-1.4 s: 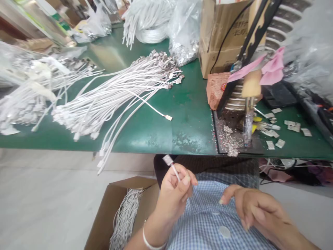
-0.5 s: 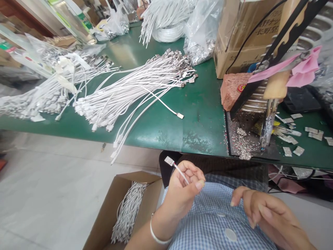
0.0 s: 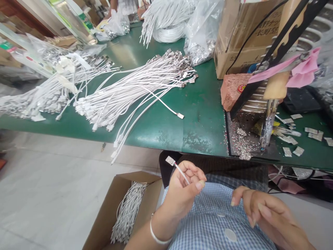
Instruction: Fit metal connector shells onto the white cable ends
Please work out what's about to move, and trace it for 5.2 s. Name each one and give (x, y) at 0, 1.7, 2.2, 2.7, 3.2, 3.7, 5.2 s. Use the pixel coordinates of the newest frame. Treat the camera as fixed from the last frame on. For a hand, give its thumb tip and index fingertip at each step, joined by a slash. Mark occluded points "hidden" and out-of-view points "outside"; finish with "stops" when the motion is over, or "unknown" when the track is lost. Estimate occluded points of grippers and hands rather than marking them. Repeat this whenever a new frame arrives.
white cable with metal connector: (181, 173) (128, 207) hidden hidden hidden hidden hidden
white cable with metal connector: (156, 97) (156, 97) (156, 97) (157, 117) (182, 132) (180, 132) (176, 131)
yellow pad with metal handle: (279, 130) (279, 130) (279, 130) (279, 130) (279, 130) (279, 130) (283, 148)
thin solder wire: hidden hidden hidden hidden (277, 187) (286, 174) hidden
left hand: (205, 184)/(196, 173) (138, 188)/(136, 185) (148, 117)/(153, 113) (189, 137)/(192, 134) (234, 174)/(242, 173) (228, 170)/(236, 168) (223, 180)/(227, 180)

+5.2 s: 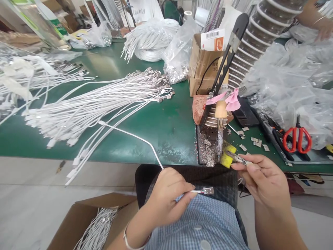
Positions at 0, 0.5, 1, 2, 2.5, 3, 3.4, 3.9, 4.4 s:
white cable with metal connector: (151, 146) (152, 146) (156, 142) (161, 134) (159, 131) stops
yellow pad with metal handle: (233, 157) (235, 161) (239, 151) (236, 143) stops
left hand: (192, 191)/(196, 191) (192, 190)/(196, 190) (193, 183)/(196, 182) (204, 162)/(206, 162) (206, 160)/(206, 161) stops
right hand: (249, 162)/(243, 158) (251, 172)/(249, 165) (249, 158)/(247, 153) (226, 170)/(226, 171) stops

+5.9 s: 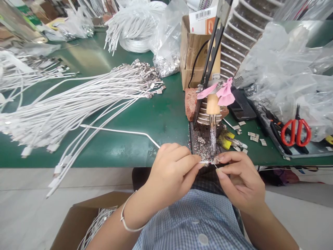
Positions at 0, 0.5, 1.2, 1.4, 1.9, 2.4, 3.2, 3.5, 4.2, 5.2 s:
white cable with metal connector: (146, 135) (146, 134) (146, 135) (146, 135) (146, 137) (146, 134) (79, 121) (116, 144) (144, 140) (148, 138)
thin solder wire: (216, 166) (216, 165) (215, 166) (215, 166) (215, 169) (215, 166) (234, 184) (233, 187) (212, 174) (214, 167)
left hand: (200, 162)/(200, 163) (201, 163)/(199, 163) (201, 162)/(201, 164) (201, 162)/(201, 162) (201, 166)/(200, 167) (201, 162)/(200, 163) (135, 124)/(135, 131) (158, 166)/(160, 172) (195, 171)/(197, 174) (200, 166)/(201, 166)
right hand: (220, 171)/(219, 174) (220, 170)/(219, 172) (219, 170)/(218, 172) (218, 169)/(217, 171) (219, 174)/(218, 176) (219, 170)/(219, 173) (233, 187)/(235, 192) (237, 190)/(239, 195) (218, 180)/(217, 182) (220, 172)/(219, 174)

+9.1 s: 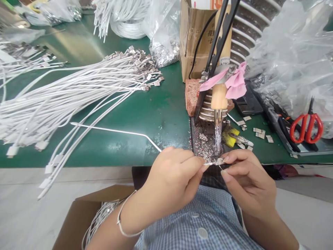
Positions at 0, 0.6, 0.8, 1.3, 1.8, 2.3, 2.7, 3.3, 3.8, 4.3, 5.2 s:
white cable with metal connector: (146, 135) (145, 136) (145, 136) (144, 137) (144, 139) (144, 140) (144, 143) (144, 145) stops
thin solder wire: (221, 167) (219, 167) (220, 167) (220, 168) (219, 175) (221, 182) (222, 186) (228, 189) (220, 186) (217, 186) (225, 189)
left hand: (202, 166)/(202, 169) (201, 168)/(202, 171) (201, 168)/(202, 170) (200, 168)/(201, 170) (200, 173)/(200, 175) (200, 177)/(202, 177) (200, 183)/(204, 180) (200, 183)/(201, 185) (197, 185)/(203, 189) (198, 185)/(204, 187) (200, 187)/(202, 189)
right hand: (225, 173)/(225, 178) (222, 172)/(224, 175) (223, 171)/(223, 174) (224, 172)/(224, 176) (225, 180)/(224, 184) (229, 188)/(227, 194) (228, 191)/(227, 198) (233, 192)/(236, 202) (227, 191)/(226, 197) (225, 191)/(222, 197) (232, 193)/(231, 201)

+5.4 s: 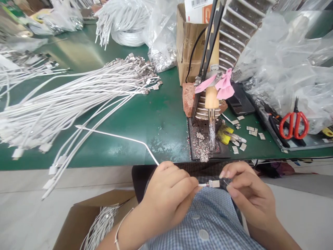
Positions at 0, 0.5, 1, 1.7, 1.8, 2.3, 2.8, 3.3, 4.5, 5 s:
white cable with metal connector: (146, 145) (147, 150) (148, 155) (150, 167) (147, 178) (153, 231) outside hidden hidden hidden
thin solder wire: (225, 183) (226, 193) (221, 195) (219, 195) (218, 195) (207, 194) (200, 191) (195, 198) hidden hidden
pair of white cables: (86, 133) (86, 133) (86, 133) (86, 133) (86, 133) (86, 133) (86, 133) (86, 133) hidden outside
left hand: (194, 184)/(199, 187) (192, 192)/(198, 196) (194, 193)/(198, 199) (195, 204)/(193, 210) (192, 214)/(187, 220) (152, 230)/(149, 236) outside (71, 221)/(78, 210) unknown
right hand: (232, 186)/(232, 194) (233, 201)/(229, 193) (225, 198)/(223, 195) (222, 200)/(222, 201) (222, 199)/(222, 200) (207, 195)/(209, 196) (200, 195)/(203, 193) (196, 201)/(199, 203) (169, 210)/(174, 213) (159, 237)/(165, 238)

